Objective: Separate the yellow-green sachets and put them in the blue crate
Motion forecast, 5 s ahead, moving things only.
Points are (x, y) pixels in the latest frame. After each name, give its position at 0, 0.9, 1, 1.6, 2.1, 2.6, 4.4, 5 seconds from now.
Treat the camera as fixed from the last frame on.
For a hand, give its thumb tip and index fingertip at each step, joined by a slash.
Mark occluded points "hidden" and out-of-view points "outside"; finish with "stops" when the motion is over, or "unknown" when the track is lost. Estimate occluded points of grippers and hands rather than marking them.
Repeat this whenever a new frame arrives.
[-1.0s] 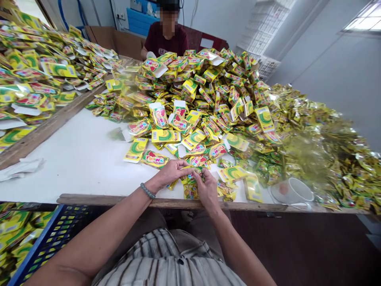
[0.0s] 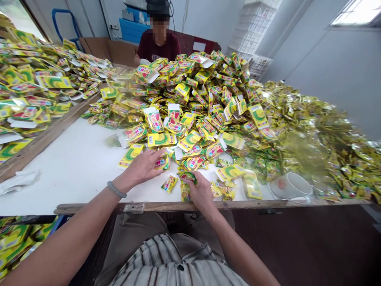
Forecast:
yellow-green carton with red print: (158, 162) (173, 171) (176, 165) (192, 168) (189, 176) (188, 179) hidden hidden
small green sachet: (188, 176) (204, 167) (216, 165) (209, 165) (208, 166) (198, 165) hidden hidden
yellow-green carton with white flap: (230, 172) (230, 172) (230, 172) (230, 172) (230, 172) (230, 172) (239, 172) (201, 168)
left hand: (164, 168)/(168, 150) (173, 167)/(170, 161) (173, 161)/(171, 157) (204, 175)/(204, 166) (198, 185)/(196, 178) (199, 187)/(194, 181) unknown
right hand: (187, 178)/(186, 173) (203, 166)/(202, 165) (212, 164)/(212, 162) (209, 163)/(210, 166) (206, 163)/(207, 163) (197, 164)/(197, 164) (237, 174)/(235, 167) (207, 173)/(205, 170)

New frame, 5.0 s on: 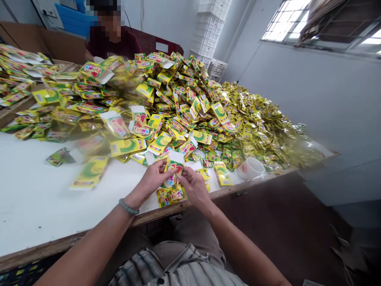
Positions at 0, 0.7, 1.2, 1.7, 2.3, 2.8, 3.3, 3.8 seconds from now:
yellow-green carton with white flap: (173, 169) (171, 180) (168, 184) (169, 186) (168, 183) stops
small yellow sachet: hidden (200, 167) (184, 166) (183, 170) hidden hidden hidden hidden
small green sachet: hidden hidden hidden hidden hidden (198, 156) (193, 161) (180, 170)
right hand: (180, 174)/(178, 171) (204, 166)/(203, 161) (191, 166)/(191, 160) (191, 169)/(189, 164) (189, 168)/(186, 166) (196, 166)/(191, 162) (197, 161)/(195, 156) (185, 171)/(180, 168)

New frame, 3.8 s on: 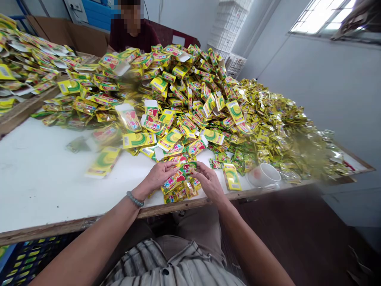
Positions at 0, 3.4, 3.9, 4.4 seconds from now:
yellow-green carton with white flap: (174, 180) (174, 163) outside hidden
left hand: (182, 170)/(181, 164) (181, 167)/(176, 166) outside/(22, 103) (186, 169)/(186, 168)
right hand: (193, 170)/(189, 166) (207, 165)/(211, 164) unknown

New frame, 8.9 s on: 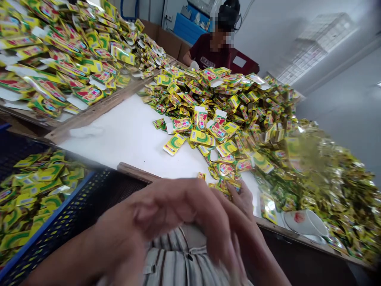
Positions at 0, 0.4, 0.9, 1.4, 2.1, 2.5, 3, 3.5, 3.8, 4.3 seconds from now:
yellow-green sachet: hidden (230, 185) (233, 183) (228, 151) (228, 154) (222, 154) hidden hidden hidden hidden
yellow-green carton with white flap: (174, 144) (174, 144) (193, 151) (217, 141) (214, 150) (213, 160) (212, 159) (218, 159) (215, 161) (216, 162)
left hand: (206, 256)/(222, 236) (164, 139)/(159, 142) (197, 151)/(189, 143) (223, 148)/(217, 143) (217, 144)/(210, 143) (219, 155)/(213, 155) (222, 153)/(214, 151) (223, 161)/(218, 155) (222, 160)/(215, 156) (223, 161)/(213, 156)

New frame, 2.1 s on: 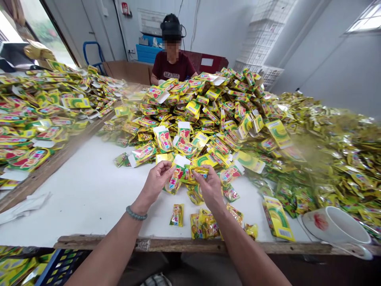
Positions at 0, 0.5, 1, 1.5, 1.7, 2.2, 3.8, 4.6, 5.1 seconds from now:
yellow-green carton with white flap: (176, 176) (179, 189) (176, 189) (183, 187) (182, 189) (184, 190) (154, 177) hidden hidden
bunch of yellow-green sachets: hidden hidden hidden hidden hidden hidden (227, 184) (195, 199) (190, 201)
left hand: (178, 168)/(175, 166) (185, 180)/(184, 178) (185, 178)/(183, 174) (190, 187)/(189, 177) (188, 187)/(188, 178) (191, 186)/(186, 178) (164, 172)/(160, 174) (181, 196)/(182, 193) (185, 198)/(180, 197)
right hand: (195, 171)/(199, 168) (191, 177)/(190, 172) (188, 177)/(187, 177) (190, 180)/(192, 174) (232, 175)/(229, 175) (262, 164)/(268, 163) (222, 184)/(219, 183) (204, 201)/(204, 202) unknown

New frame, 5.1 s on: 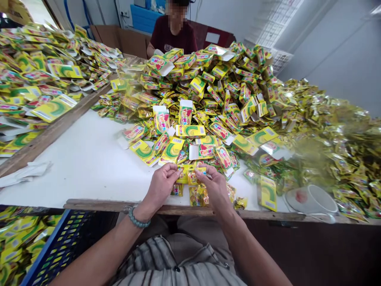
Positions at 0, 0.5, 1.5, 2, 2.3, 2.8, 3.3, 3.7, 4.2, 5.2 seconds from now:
bunch of yellow-green sachets: (190, 174) (188, 173) (189, 173) (188, 174) (194, 177) (194, 178) (197, 174) (191, 180) (185, 175) (196, 181)
yellow-green carton with barcode: (171, 151) (171, 151) (171, 151) (171, 151) (171, 151) (171, 151) (171, 151) (161, 142) (168, 162) (175, 183)
left hand: (186, 171)/(181, 171) (190, 173)/(181, 170) (192, 169)/(183, 168) (189, 170)/(182, 169) (190, 171)/(184, 170) (197, 181)/(189, 177) (179, 150)/(167, 135) (171, 153)/(166, 133) (162, 158)/(142, 135) (180, 182)/(175, 172)

